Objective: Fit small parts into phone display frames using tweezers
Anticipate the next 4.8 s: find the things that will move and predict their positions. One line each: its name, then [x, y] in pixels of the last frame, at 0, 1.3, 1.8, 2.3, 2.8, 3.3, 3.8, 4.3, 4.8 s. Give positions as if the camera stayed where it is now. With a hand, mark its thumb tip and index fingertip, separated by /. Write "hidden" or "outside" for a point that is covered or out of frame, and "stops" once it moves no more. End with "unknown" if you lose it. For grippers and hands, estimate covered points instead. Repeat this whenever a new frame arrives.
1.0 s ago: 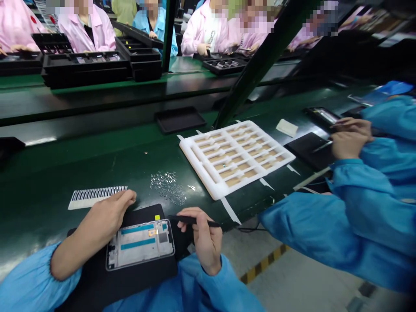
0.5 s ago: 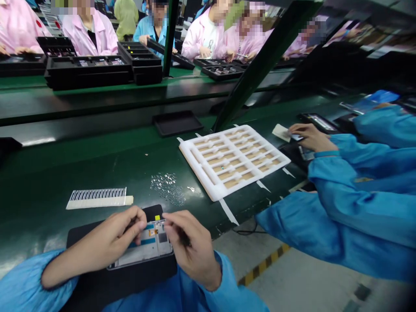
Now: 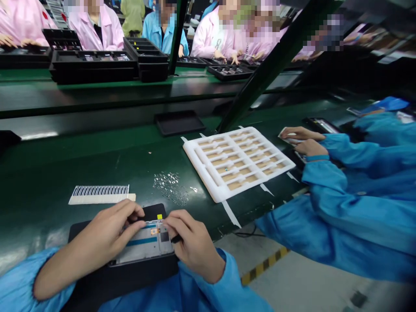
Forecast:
phone display frame with blue strips and yellow tab: [144, 242] [146, 240] [148, 240] [163, 164] [172, 117] [156, 125] stops
black tweezers: [176, 238] [171, 230] [195, 241] [192, 244] [191, 241] [210, 241] [225, 198] [210, 198] [209, 194]
left hand: [144, 220]/[142, 221] [137, 235]/[149, 225] [147, 255]/[149, 231] unknown
right hand: [172, 227]/[162, 225] [165, 234]/[158, 220] [187, 223]/[181, 225] [186, 224]/[185, 236] [187, 222]/[187, 234] [208, 230]/[195, 227] [219, 191]/[209, 193] [202, 194]/[200, 190] [199, 192]/[197, 190]

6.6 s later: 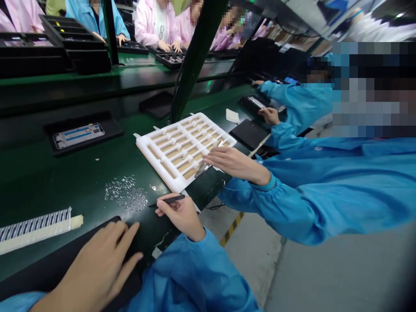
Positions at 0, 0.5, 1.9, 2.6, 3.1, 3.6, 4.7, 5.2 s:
black tweezers: [168, 200] [170, 199] [163, 190] [175, 205] [171, 202] [173, 199] [181, 207] [173, 215]
left hand: [137, 251]/[138, 226] [146, 221]/[148, 206] [144, 219]/[145, 204] [145, 219]/[146, 202] [146, 219]/[148, 202] [148, 221]/[150, 202] [148, 224]/[153, 209] [148, 223]/[147, 213]
right hand: [156, 201]/[157, 202] [155, 199]/[157, 201] [156, 188]/[154, 186] [165, 203]/[163, 201] [160, 203]/[159, 202] [162, 197]/[161, 194] [176, 204]/[170, 202] [164, 215]/[160, 212]

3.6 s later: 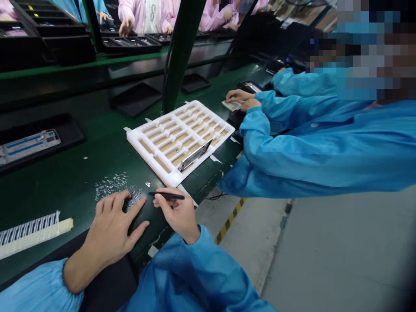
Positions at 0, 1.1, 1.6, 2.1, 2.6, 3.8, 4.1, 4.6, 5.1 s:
black tweezers: [167, 195] [175, 203] [167, 212] [165, 212] [165, 216] [163, 205] [164, 209] stops
left hand: [142, 219]/[143, 200] [142, 223]/[146, 207] [142, 222]/[140, 212] [142, 222]/[139, 212] [142, 222]/[139, 212] [125, 215]/[134, 211] [127, 217]/[136, 213] stops
right hand: [155, 194]/[154, 191] [169, 201]/[164, 199] [158, 212]/[153, 210] [155, 213]/[150, 211] [155, 218]/[150, 215] [153, 206]/[151, 205] [154, 212]/[150, 210] stops

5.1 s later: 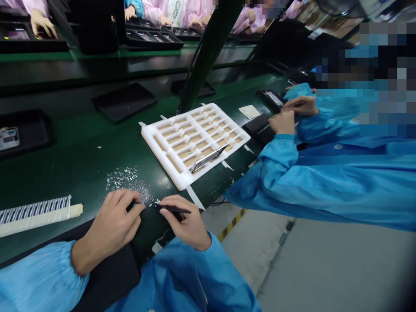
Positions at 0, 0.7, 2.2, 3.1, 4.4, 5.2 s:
black tweezers: [172, 208] [173, 199] [172, 202] [174, 207] [176, 206] [169, 198]
right hand: [162, 209]/[159, 206] [160, 198]/[159, 200] [160, 203]/[158, 203] [166, 207]/[161, 205] [165, 206]/[162, 205] [156, 197]/[155, 200]

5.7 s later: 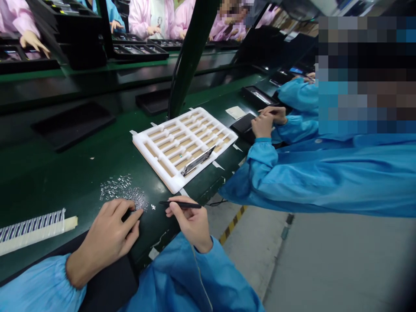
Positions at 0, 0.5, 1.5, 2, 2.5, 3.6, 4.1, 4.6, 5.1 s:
phone display frame with blue strips and yellow tab: [198, 161] [198, 161] hidden hidden [87, 271] [74, 286] stops
black tweezers: [181, 205] [192, 210] [177, 211] [166, 216] [172, 221] [121, 240] [122, 241] [122, 253] [121, 248]
left hand: [136, 219]/[144, 211] [206, 187]/[208, 172] unknown
right hand: [170, 202]/[168, 201] [167, 201]/[164, 201] [164, 209]/[163, 206] [155, 214]/[153, 213] [157, 221]/[155, 220] [108, 245]/[105, 248] [111, 243]/[106, 247] [110, 253]/[97, 255] [110, 249]/[102, 252]

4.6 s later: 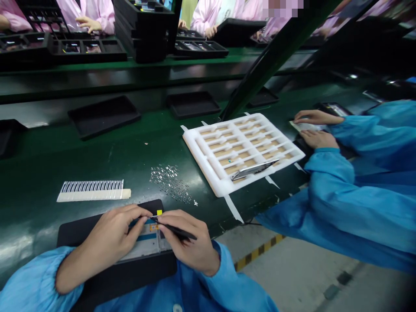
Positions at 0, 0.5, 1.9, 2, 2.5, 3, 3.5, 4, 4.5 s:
phone display frame with blue strips and yellow tab: [143, 239] [143, 239] [143, 239] [141, 240] [141, 240] [142, 239] [145, 238] [76, 114] hidden
black tweezers: [176, 230] [175, 225] [183, 237] [182, 231] [162, 232] [170, 229] [194, 243] [193, 245] [189, 237]
left hand: [146, 217]/[153, 215] [129, 201]/[130, 197] [145, 221]/[145, 218] [141, 226]/[142, 217] [123, 233]/[138, 225] [133, 233]/[146, 222] [133, 251]/[145, 234] [84, 119]/[68, 115] [172, 117]/[162, 112]
right hand: [163, 226]/[155, 223] [165, 223]/[159, 222] [167, 224]/[162, 228] [171, 218]/[163, 222] [163, 218]/[159, 218] [163, 231]/[157, 217] [187, 222]/[180, 220] [187, 223]/[182, 225] [181, 218]/[181, 219]

